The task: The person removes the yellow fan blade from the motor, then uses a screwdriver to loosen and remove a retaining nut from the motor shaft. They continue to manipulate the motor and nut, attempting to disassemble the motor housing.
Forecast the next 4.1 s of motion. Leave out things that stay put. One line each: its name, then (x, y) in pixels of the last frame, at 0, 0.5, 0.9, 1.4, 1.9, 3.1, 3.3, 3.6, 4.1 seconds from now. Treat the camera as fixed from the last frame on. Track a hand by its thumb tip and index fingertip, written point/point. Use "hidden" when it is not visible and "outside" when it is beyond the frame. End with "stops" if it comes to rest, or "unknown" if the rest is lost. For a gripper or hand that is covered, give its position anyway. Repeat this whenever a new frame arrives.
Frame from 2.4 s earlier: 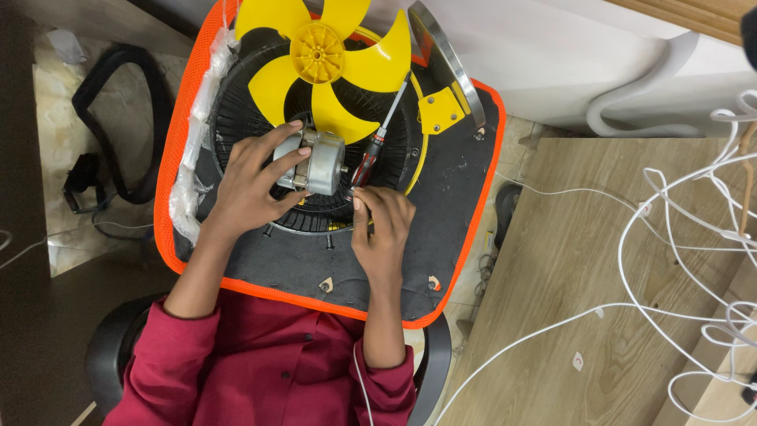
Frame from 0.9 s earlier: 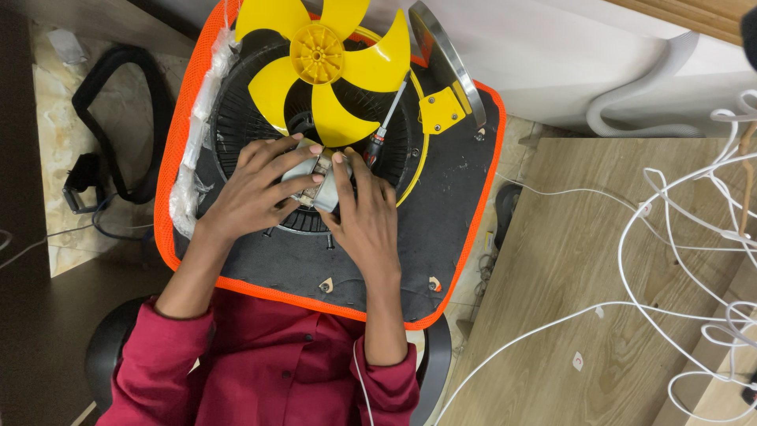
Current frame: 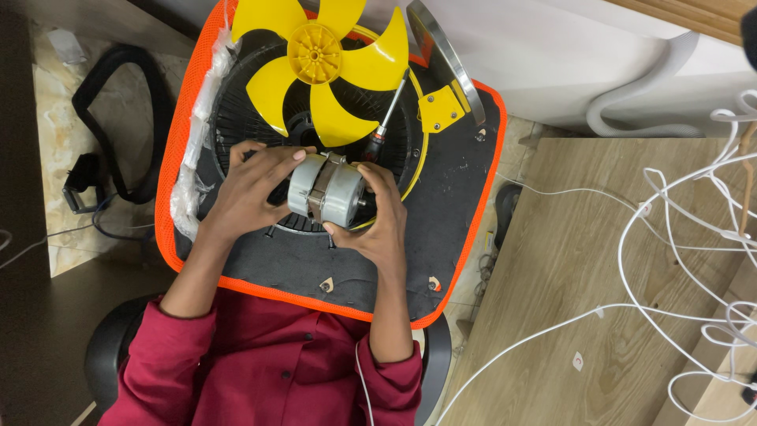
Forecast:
silver fan motor: (325, 191) (321, 184) (323, 188) (318, 174) (312, 186) (317, 169) (314, 170) (310, 191) (312, 201)
left hand: (303, 201)/(304, 149) (299, 202)/(301, 141) (297, 200)/(306, 148) (300, 189)/(305, 132) (296, 199)/(304, 147) (289, 183)/(297, 129) (286, 192)/(298, 131) (280, 187)/(299, 141) (249, 166)/(284, 98)
right hand: (322, 223)/(360, 166) (312, 215)/(360, 156) (314, 219)/(352, 162) (308, 198)/(347, 144) (304, 215)/(340, 164) (310, 199)/(350, 149) (306, 204)/(344, 152) (333, 197)/(353, 157) (491, 221)/(481, 164)

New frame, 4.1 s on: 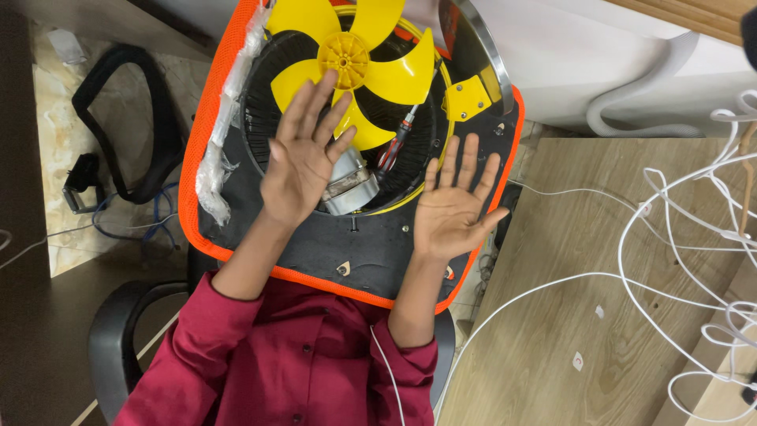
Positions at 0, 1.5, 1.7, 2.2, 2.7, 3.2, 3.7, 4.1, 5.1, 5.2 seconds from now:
left hand: (278, 150)/(311, 86) (213, 116)/(276, 69) (197, 118)/(257, 70) (202, 115)/(264, 67) (207, 114)/(271, 63) (210, 113)/(275, 63) (228, 108)/(294, 62) stops
right hand: (507, 211)/(496, 156) (503, 209)/(485, 149) (494, 200)/(475, 142) (499, 202)/(479, 145) (502, 209)/(484, 150) (504, 212)/(488, 154) (516, 227)/(505, 168) stops

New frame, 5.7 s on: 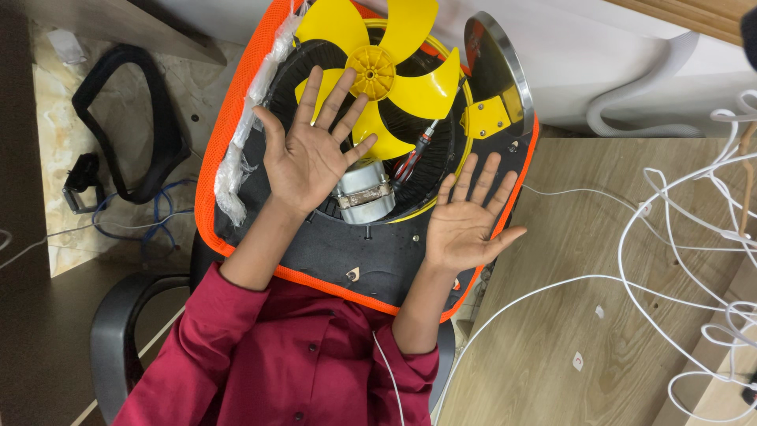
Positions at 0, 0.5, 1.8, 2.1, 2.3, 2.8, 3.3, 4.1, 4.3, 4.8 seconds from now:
silver fan motor: (364, 193) (364, 193) (364, 193) (366, 197) (357, 188) (352, 159) (346, 153) (332, 158) (338, 170) (343, 181)
right hand: (525, 230)/(515, 173) (525, 230)/(515, 174) (416, 200)/(442, 168) (392, 197)/(397, 176) (388, 200)/(388, 179) (359, 195)/(363, 186) (362, 187)/(362, 190) (359, 190)/(367, 189) (357, 191)/(366, 192) (373, 180)/(375, 167)

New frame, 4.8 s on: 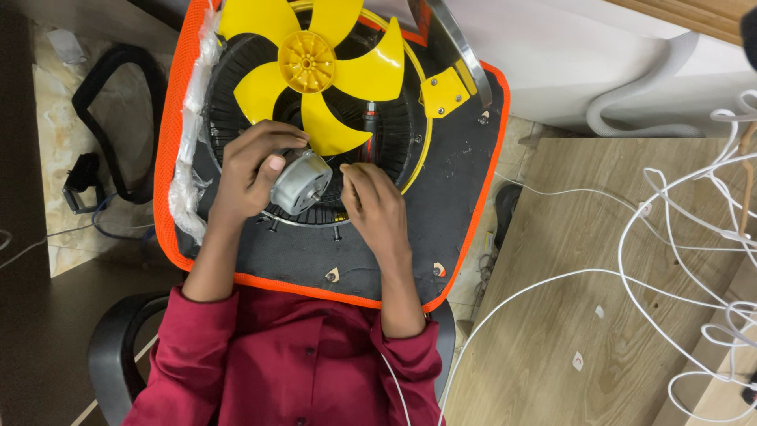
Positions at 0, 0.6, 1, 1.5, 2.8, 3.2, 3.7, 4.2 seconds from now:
silver fan motor: (298, 180) (277, 172) (276, 169) (282, 172) (272, 167) (262, 168) (270, 171) (314, 181)
red and black screwdriver: (370, 128) (370, 128) (370, 128) (360, 120) (350, 170) (346, 174) (348, 173) (372, 169)
left hand: (280, 154)/(298, 142) (257, 146)/(276, 130) (244, 142)/(269, 125) (254, 143)/(277, 129) (255, 148)/(258, 131) (254, 149)/(257, 136) (246, 127)/(259, 133) (294, 132)/(300, 157)
right hand: (347, 178)/(347, 165) (307, 178)/(303, 165) (328, 176)/(319, 160) (353, 150)/(375, 130) (379, 185)/(378, 158) (365, 181)/(373, 161) (369, 179)/(376, 163) (393, 177)/(401, 164)

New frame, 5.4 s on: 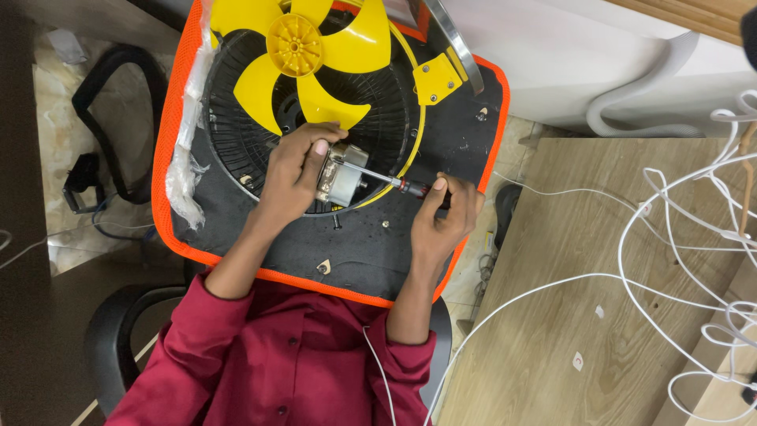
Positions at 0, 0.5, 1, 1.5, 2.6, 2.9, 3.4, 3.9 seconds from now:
silver fan motor: (338, 173) (331, 174) (323, 179) (325, 179) (313, 173) stops
red and black screwdriver: (403, 185) (417, 185) (390, 159) (427, 178) (403, 170) (403, 169) (398, 144) (402, 154)
left hand: (325, 143)/(337, 140) (314, 158)/(321, 143) (304, 165)/(307, 155) (308, 159)/(309, 153) (294, 153)/(297, 147) (294, 153)/(297, 147) (292, 153)/(294, 147) (293, 158)/(294, 153)
right hand: (440, 179)/(438, 177) (457, 181)/(460, 175) (440, 176)/(457, 167) (490, 205)/(502, 191) (464, 189)/(475, 173) (464, 187)/(475, 172) (428, 149)/(487, 129) (433, 164)/(485, 141)

